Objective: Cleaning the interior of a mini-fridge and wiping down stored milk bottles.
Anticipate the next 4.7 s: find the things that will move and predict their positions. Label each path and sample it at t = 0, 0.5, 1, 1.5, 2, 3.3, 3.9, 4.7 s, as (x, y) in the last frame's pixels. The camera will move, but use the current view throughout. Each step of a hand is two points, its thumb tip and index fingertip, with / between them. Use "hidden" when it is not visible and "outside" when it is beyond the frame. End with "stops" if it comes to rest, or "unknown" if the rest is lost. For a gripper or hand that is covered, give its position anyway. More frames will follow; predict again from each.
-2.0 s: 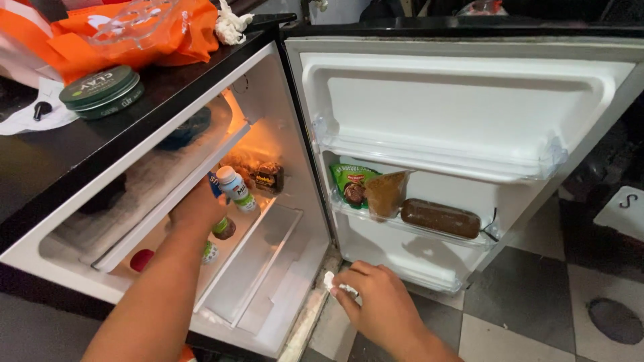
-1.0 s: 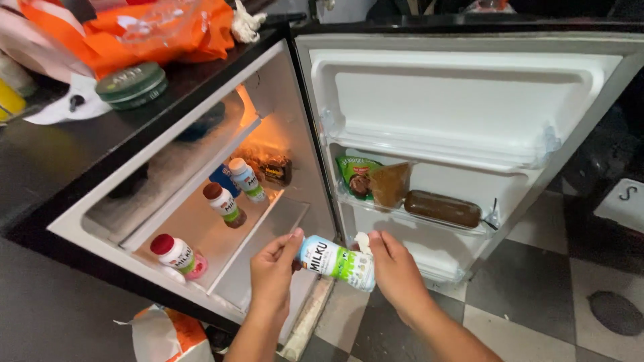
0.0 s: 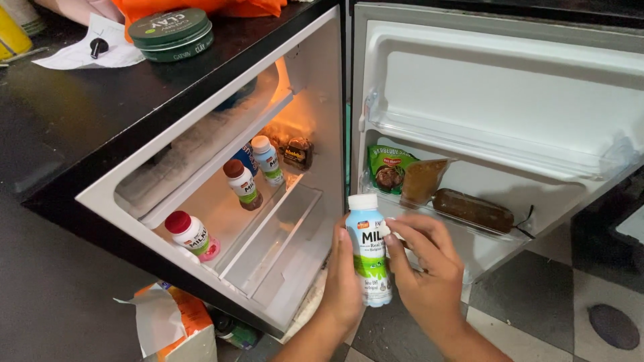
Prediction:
light blue Milku bottle with white cap: (369, 249) (373, 247) (369, 249) (365, 239) (340, 230) (377, 243) (379, 238) (375, 236)
crumpled white tissue: (386, 228) (396, 219) (387, 230) (372, 245) (365, 268) (397, 232) (388, 231) (412, 226)
left hand: (339, 230)/(364, 213) (361, 232)/(366, 215) (339, 232)/(357, 210) (341, 239)/(355, 209) (297, 223)/(326, 197) (369, 245)/(363, 215) (378, 252)/(364, 212) (381, 241)/(360, 215)
right hand: (388, 240)/(390, 221) (397, 233)/(395, 218) (380, 241)/(388, 219) (372, 258)/(372, 235) (363, 281)/(362, 264) (393, 248)/(395, 228) (394, 242)/(396, 223) (412, 233)/(417, 216)

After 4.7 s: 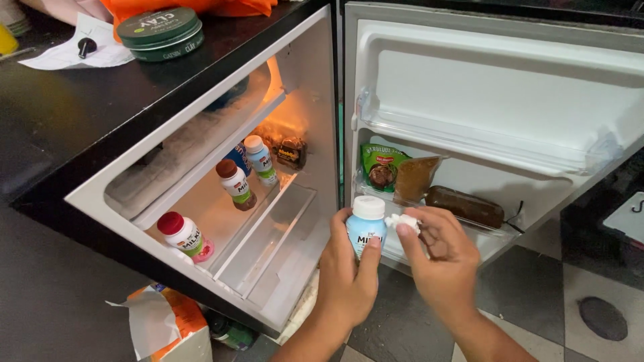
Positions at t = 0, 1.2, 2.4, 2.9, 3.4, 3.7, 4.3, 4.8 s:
light blue Milku bottle with white cap: (366, 233) (368, 266) (362, 264) (359, 249) (328, 232) (363, 247) (359, 236) (372, 250)
crumpled white tissue: (402, 222) (390, 239) (386, 223) (379, 229) (349, 263) (362, 246) (358, 260) (392, 234)
left hand: (372, 238)/(352, 213) (388, 272)/(373, 220) (345, 227)/(377, 249) (331, 221)/(360, 227) (304, 211)/(323, 207) (329, 228)/(355, 226) (314, 228)/(346, 216) (327, 218)/(369, 213)
right hand: (403, 229)/(407, 213) (387, 242)/(374, 224) (384, 232)/(376, 224) (380, 236)/(380, 221) (354, 269)/(353, 254) (362, 255)/(369, 241) (360, 270)/(363, 253) (390, 238)/(398, 234)

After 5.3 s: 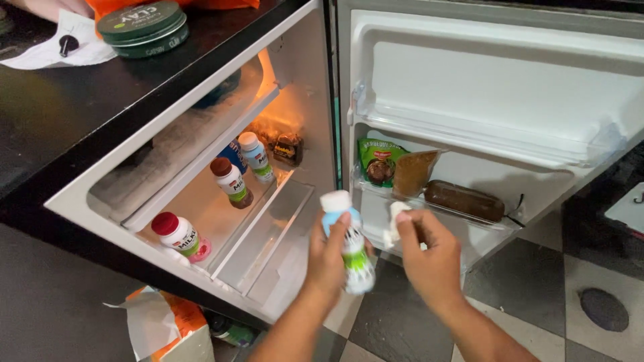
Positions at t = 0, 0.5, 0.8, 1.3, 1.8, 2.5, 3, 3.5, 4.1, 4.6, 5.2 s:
light blue Milku bottle with white cap: (349, 242) (224, 205) (217, 201) (221, 203) stops
pink Milku bottle with red cap: (181, 236) (181, 236) (181, 236) (181, 236) (181, 232) (273, 218) (335, 208) (356, 231) (377, 242) (359, 241) (357, 241)
crumpled white tissue: (395, 221) (405, 227) (409, 224) (402, 225) (404, 222) (403, 225) (393, 232) (402, 217) (394, 215) (374, 228) (369, 230)
left hand: (346, 217)/(348, 214) (244, 201)/(205, 197) (235, 201)/(196, 192) (254, 207)/(211, 216) (228, 212)/(192, 220) (308, 218)/(289, 208) (340, 221)/(308, 208) (335, 214)/(358, 215) (366, 222)/(374, 210) (341, 217)/(362, 206) (336, 217)/(357, 205)
right hand: (401, 219)/(397, 221) (410, 222)/(407, 228) (415, 221)/(411, 225) (409, 221)/(406, 223) (411, 218)/(407, 221) (410, 221)/(402, 226) (403, 229)/(392, 234) (407, 221)/(414, 200) (395, 226)/(394, 208) (378, 243)/(377, 217) (366, 242)/(369, 223)

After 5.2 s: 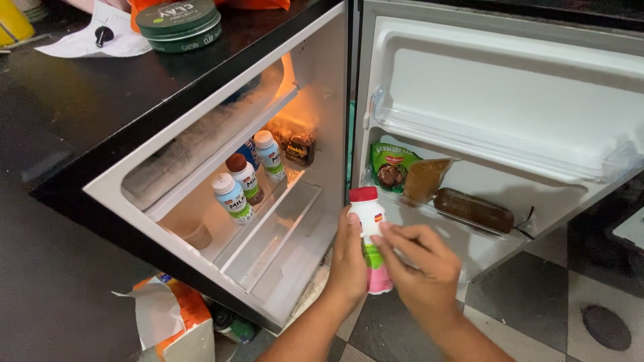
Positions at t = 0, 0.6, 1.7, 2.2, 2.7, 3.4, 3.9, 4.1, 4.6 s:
pink Milku bottle with red cap: (371, 239) (365, 242) (367, 248) (373, 253) (383, 254) (381, 246) (363, 237) (379, 247) (341, 228)
crumpled white tissue: (380, 230) (373, 236) (381, 233) (395, 232) (401, 236) (380, 243) (366, 252) (396, 229) (367, 260)
left hand: (348, 216)/(368, 206) (344, 214)/(370, 220) (337, 214)/(380, 226) (345, 215)/(391, 236) (354, 219)/(394, 230) (354, 216)/(379, 222) (330, 208)/(368, 217) (350, 210)/(386, 225) (311, 203)/(351, 204)
right hand: (377, 243)/(381, 223) (372, 242)/(379, 230) (378, 238)/(382, 229) (389, 235)/(392, 231) (392, 237)/(399, 229) (381, 251)/(387, 243) (374, 260)/(373, 249) (393, 235)/(396, 223) (367, 264)/(370, 253)

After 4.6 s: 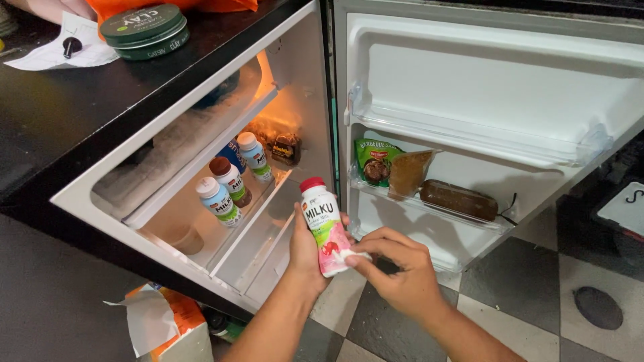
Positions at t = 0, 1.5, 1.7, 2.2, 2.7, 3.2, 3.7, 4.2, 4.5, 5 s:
pink Milku bottle with red cap: (326, 226) (346, 242) (341, 238) (359, 245) (355, 242) (346, 242) (361, 246) (323, 227) (297, 225) (210, 228)
crumpled white tissue: (351, 256) (362, 234) (354, 248) (373, 226) (366, 234) (345, 256) (370, 225) (333, 275) (346, 283) (348, 281)
left hand: (296, 203)/(336, 201) (317, 211)/(351, 220) (311, 210)/(344, 220) (332, 212)/(367, 223) (332, 209)/(364, 224) (321, 209)/(351, 221) (343, 214)/(363, 214) (300, 204)/(318, 204) (294, 203)/(281, 205) (226, 227)/(188, 224)
right hand: (351, 261)/(354, 249) (363, 239)/(362, 227) (360, 254)/(354, 246) (373, 232)/(374, 219) (370, 241)/(368, 229) (354, 264)/(349, 253) (372, 235)/(370, 222) (345, 283)/(341, 273) (357, 289)/(354, 283) (357, 288)/(354, 281)

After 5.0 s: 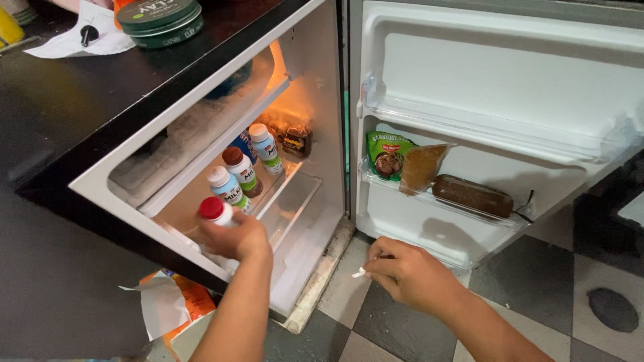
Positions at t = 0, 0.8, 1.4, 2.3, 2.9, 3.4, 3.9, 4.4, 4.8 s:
pink Milku bottle with red cap: (222, 216) (202, 216) (207, 224) stops
crumpled white tissue: (359, 273) (367, 272) (376, 296) (377, 244) (448, 219) (427, 216) (429, 214) (430, 214) (435, 216)
long white plastic shelf trim strip: (294, 221) (294, 221) (294, 221) (295, 226) (312, 243) (318, 247) (323, 250) (331, 252) (344, 261)
mini-fridge door with white shelves: (480, 132) (480, 132) (480, 132) (480, 132) (483, 135) (482, 119) (468, 104) (457, 93) (444, 93)
left hand: (238, 215)/(201, 211) (215, 212)/(182, 221) (297, 227)/(299, 229) (280, 256)/(292, 254) (295, 269)/(301, 267) (300, 272)/(308, 271) (306, 272)/(311, 271) (313, 273)/(319, 271) (324, 279)/(338, 277)
right hand: (368, 279)/(365, 273) (376, 278)/(372, 271) (383, 300)/(380, 300) (382, 246)/(379, 245) (441, 223)/(441, 219) (423, 219)/(426, 215) (425, 218)/(428, 214) (430, 219)/(432, 216) (433, 220)/(438, 216)

